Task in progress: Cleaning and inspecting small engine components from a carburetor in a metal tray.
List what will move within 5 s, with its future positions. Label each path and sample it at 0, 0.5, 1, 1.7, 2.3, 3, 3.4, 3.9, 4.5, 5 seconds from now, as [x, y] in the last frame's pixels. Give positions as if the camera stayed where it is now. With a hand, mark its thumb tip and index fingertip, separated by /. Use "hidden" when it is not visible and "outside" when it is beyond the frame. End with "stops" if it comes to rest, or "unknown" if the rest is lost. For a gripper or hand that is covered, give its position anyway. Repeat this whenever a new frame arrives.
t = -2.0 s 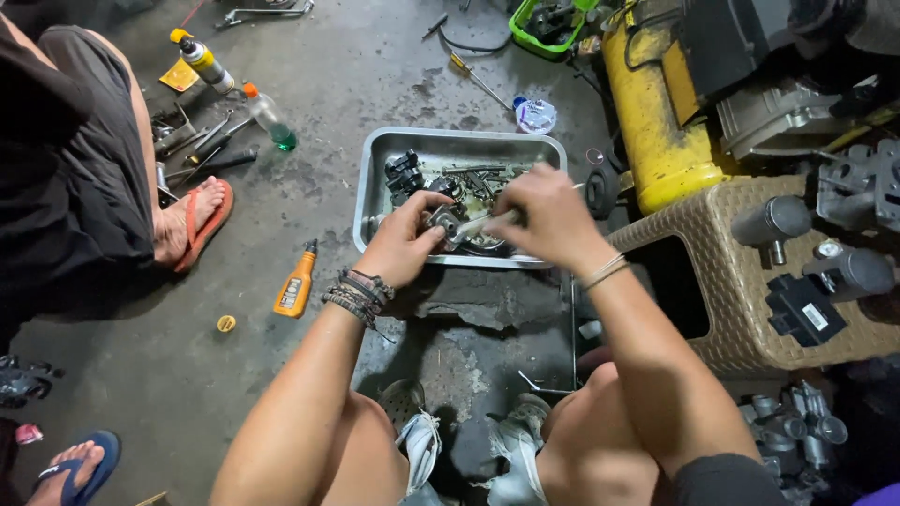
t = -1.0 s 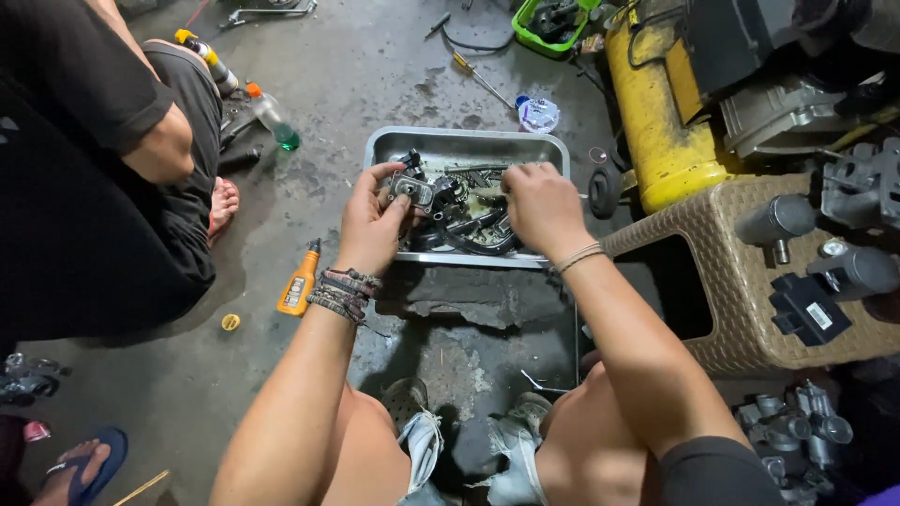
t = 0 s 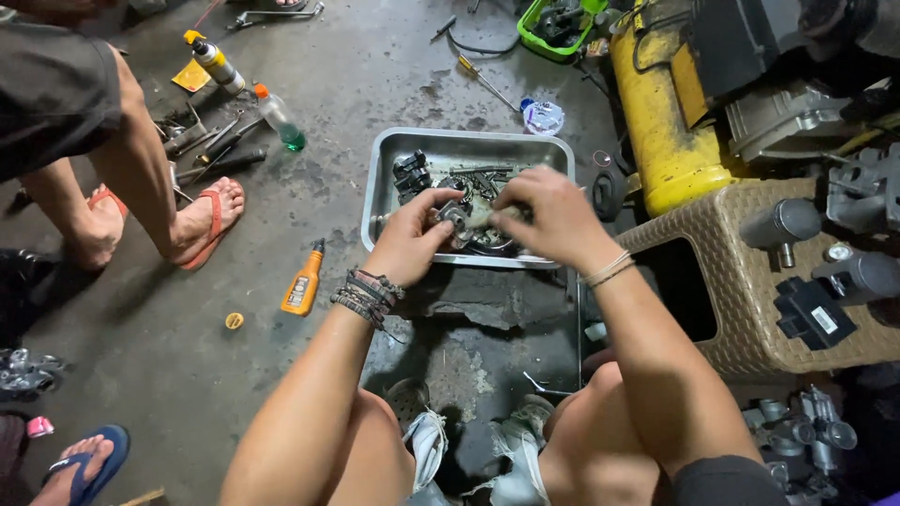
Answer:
small cleaning brush: [498, 215] [509, 216] [485, 239] [486, 243] [505, 220] [510, 215] [505, 217] [486, 233] [496, 224] [484, 240]
right hand: [499, 222]/[503, 212] [514, 221]/[523, 211] [484, 245]/[494, 235] [487, 249]/[495, 237] [510, 226]/[519, 216] [512, 223]/[518, 212] [508, 227]/[515, 215] [490, 241]/[494, 230] [500, 230]/[505, 222] [485, 249]/[490, 236]

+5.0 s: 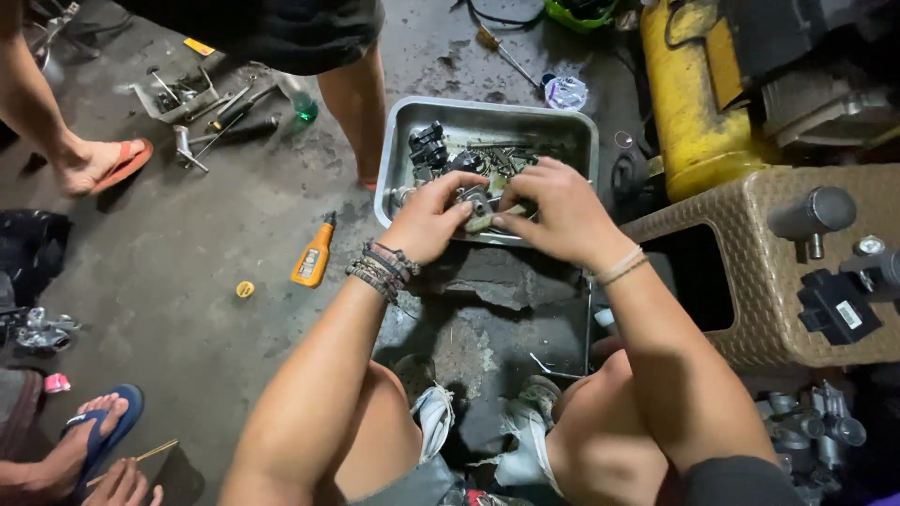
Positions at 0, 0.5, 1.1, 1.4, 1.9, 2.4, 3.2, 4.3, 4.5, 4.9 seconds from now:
small silver carburetor cover: [475, 205] [469, 207] [467, 203] [463, 203] [465, 201] [462, 207] [457, 205] [445, 187] [456, 188] [459, 195]
small cleaning brush: [502, 215] [513, 201] [499, 212] [508, 206] [495, 207] [514, 195] [517, 191] [534, 174] [505, 194] [507, 201]
left hand: [464, 210]/[483, 182] [458, 209]/[478, 183] [456, 210]/[477, 184] [452, 206]/[471, 180] [455, 205]/[475, 179] [449, 207]/[468, 181] [442, 205]/[465, 180] [431, 186]/[445, 157] [445, 188]/[462, 162] [447, 192]/[464, 168]
right hand: [502, 224]/[508, 211] [520, 210]/[528, 196] [506, 218]/[513, 205] [514, 215]/[519, 202] [498, 216]/[504, 204] [520, 204]/[526, 190] [522, 199]/[530, 187] [541, 181]/[541, 171] [512, 199]/[514, 189] [512, 207]/[516, 199]

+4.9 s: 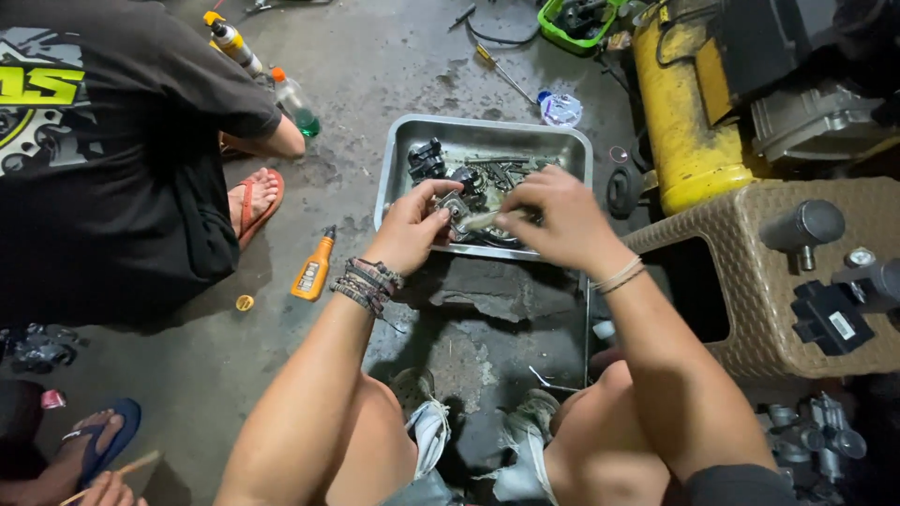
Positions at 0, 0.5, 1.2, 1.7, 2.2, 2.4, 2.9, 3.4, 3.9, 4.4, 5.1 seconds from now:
small silver carburetor cover: [453, 212] [465, 224] [460, 217] [456, 212] [456, 230] [458, 230] [454, 230] [456, 228] [453, 227] [457, 228] [444, 205]
small cleaning brush: [499, 218] [498, 223] [483, 227] [507, 213] [516, 232] [495, 239] [492, 247] [502, 222] [509, 228] [499, 229] [519, 193]
left hand: [441, 210]/[458, 186] [452, 226]/[471, 199] [449, 223]/[469, 197] [444, 208]/[456, 183] [443, 227]/[466, 204] [442, 226]/[466, 204] [438, 228]/[462, 205] [441, 225]/[464, 203] [438, 224]/[463, 200] [442, 225]/[466, 202] [429, 200]/[442, 172]
right hand: [503, 224]/[507, 216] [497, 227]/[503, 222] [486, 231]/[494, 224] [507, 218]/[512, 213] [521, 237]/[527, 229] [496, 246]/[506, 237] [498, 255]/[508, 244] [507, 226]/[515, 219] [514, 233]/[521, 226] [501, 233]/[510, 228] [533, 194]/[534, 189]

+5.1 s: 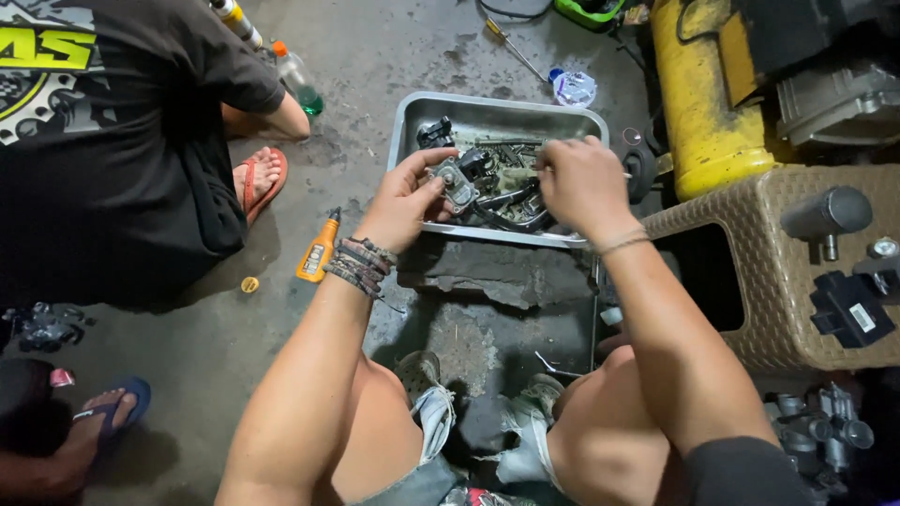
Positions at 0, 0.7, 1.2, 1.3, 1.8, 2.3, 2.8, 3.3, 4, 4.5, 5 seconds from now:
small silver carburetor cover: [454, 186] [467, 195] [474, 205] [473, 206] [476, 210] [469, 205] [485, 215] [488, 211] [485, 192] [443, 173] [453, 179]
small cleaning brush: [532, 173] [505, 198] [535, 182] [523, 198] [508, 190] [532, 172] [509, 196] [519, 161] [523, 157] [524, 177] [530, 174]
left hand: [439, 180]/[452, 150] [456, 198]/[475, 173] [458, 196]/[478, 175] [458, 196]/[476, 177] [459, 198]/[482, 174] [464, 209]/[480, 152] [469, 211]/[484, 142] [469, 207]/[479, 142] [486, 195]/[485, 175] [450, 181]/[442, 163] [460, 183]/[458, 163]
right hand: [546, 174]/[547, 170] [509, 199]/[511, 191] [544, 186]/[548, 176] [529, 203]/[535, 193] [512, 200]/[515, 188] [539, 177]/[545, 169] [515, 201]/[516, 192] [514, 167]/[511, 176] [499, 179]/[501, 174] [541, 189]/[534, 174] [551, 188]/[538, 175]

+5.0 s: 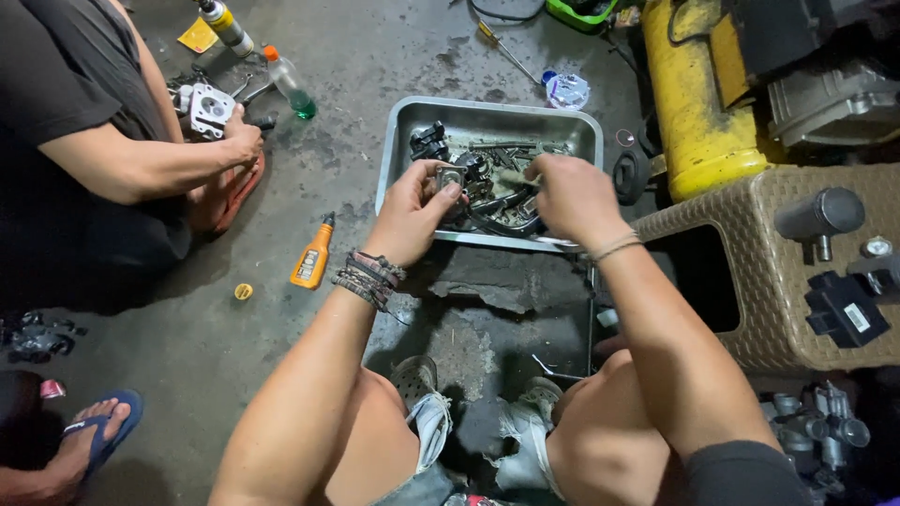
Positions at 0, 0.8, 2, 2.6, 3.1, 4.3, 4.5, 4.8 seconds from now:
small silver carburetor cover: [450, 184] [472, 200] [467, 206] [471, 209] [466, 200] [470, 186] [448, 164] [457, 174]
small cleaning brush: [527, 179] [528, 181] [498, 191] [501, 190] [512, 189] [498, 183] [524, 171] [502, 174]
left hand: [457, 188]/[456, 168] [475, 205]/[474, 186] [486, 209]/[484, 189] [484, 219]/[484, 195] [478, 207]/[477, 192] [479, 192]/[475, 167] [448, 171]/[446, 147] [460, 179]/[454, 155]
right hand: [548, 192]/[536, 179] [534, 183]/[538, 181] [507, 194]/[509, 190] [508, 193]/[513, 193] [520, 192]/[525, 191] [499, 182]/[506, 183] [528, 170]/[533, 174] [503, 176]/[512, 178]

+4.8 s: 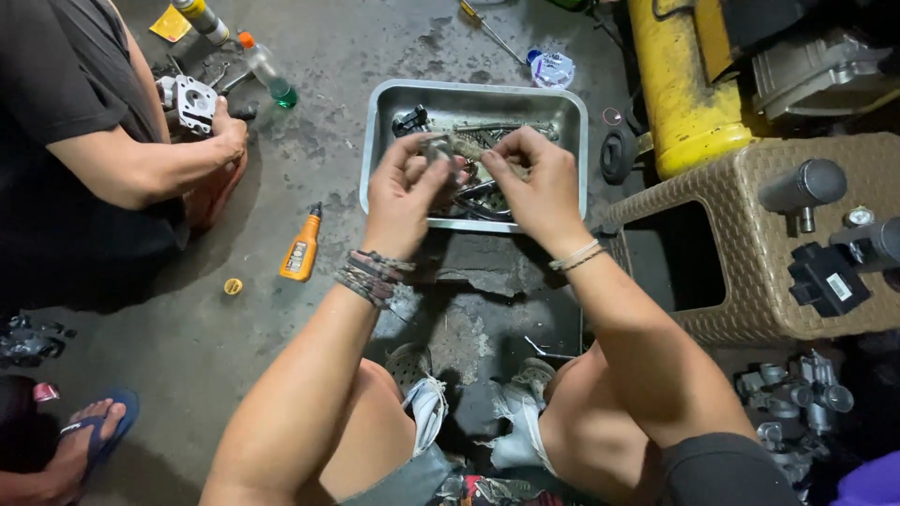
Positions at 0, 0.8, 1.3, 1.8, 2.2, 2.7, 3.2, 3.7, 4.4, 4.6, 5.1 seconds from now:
small silver carburetor cover: [437, 156] [432, 154] [423, 154] [423, 157] [428, 160] [446, 172] [441, 168] [455, 173] [442, 162] [439, 160] [434, 156]
small cleaning brush: [484, 155] [482, 162] [509, 157] [505, 165] [506, 171] [486, 167] [499, 158] [481, 157] [495, 149] [475, 160] [482, 158]
left hand: [440, 161]/[434, 137] [433, 159]/[426, 135] [427, 163]/[422, 138] [428, 166]/[420, 143] [435, 170]/[428, 147] [453, 182]/[450, 159] [444, 175]/[442, 156] [461, 180]/[458, 159] [441, 168]/[437, 149] [441, 166]/[432, 141] [434, 161]/[428, 142]
right hand: [485, 156]/[494, 159] [485, 164]/[492, 166] [515, 163]/[520, 160] [512, 171]/[511, 166] [518, 179]/[515, 174] [495, 170]/[500, 172] [506, 162]/[512, 165] [481, 159]/[490, 168] [501, 152]/[505, 167] [478, 161]/[478, 177] [487, 159]/[496, 172]

